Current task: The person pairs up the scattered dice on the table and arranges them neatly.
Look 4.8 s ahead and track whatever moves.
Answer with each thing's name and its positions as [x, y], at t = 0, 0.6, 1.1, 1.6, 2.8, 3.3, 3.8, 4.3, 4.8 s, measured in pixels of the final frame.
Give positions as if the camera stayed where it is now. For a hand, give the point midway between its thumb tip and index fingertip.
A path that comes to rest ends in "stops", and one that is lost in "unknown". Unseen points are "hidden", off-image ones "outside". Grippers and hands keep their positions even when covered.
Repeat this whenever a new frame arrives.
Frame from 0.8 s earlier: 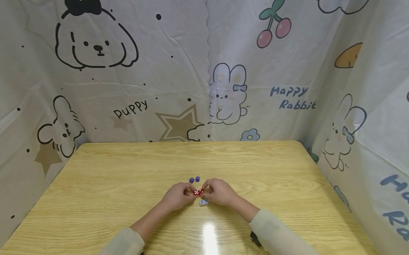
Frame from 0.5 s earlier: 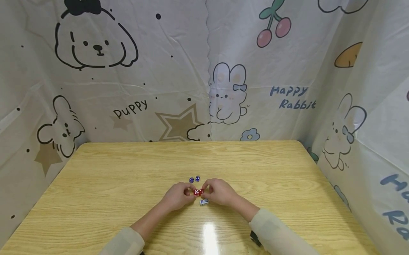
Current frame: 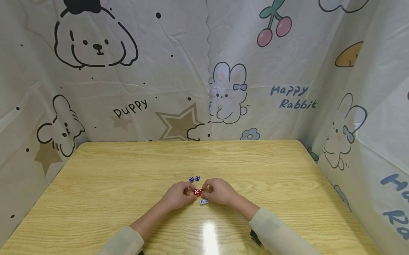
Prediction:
left hand: [196, 193] [195, 193] [195, 192] [193, 188] [190, 178] stops

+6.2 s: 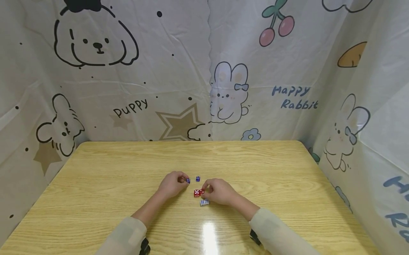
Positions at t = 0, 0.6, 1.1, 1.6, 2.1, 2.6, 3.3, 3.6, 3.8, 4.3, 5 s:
right hand: [202, 192] [202, 192] [203, 192] [204, 191] [205, 189] [205, 187] [204, 182] [204, 180] [203, 179] [202, 178] [200, 177]

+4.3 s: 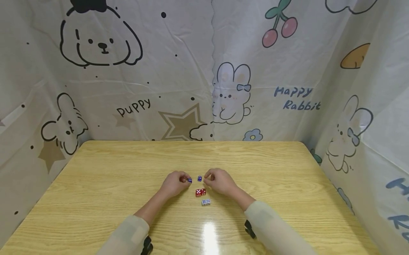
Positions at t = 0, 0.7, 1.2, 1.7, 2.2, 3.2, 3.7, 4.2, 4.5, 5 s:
right hand: [204, 178] [202, 177] [201, 177] [201, 178] [200, 178] [197, 179] stops

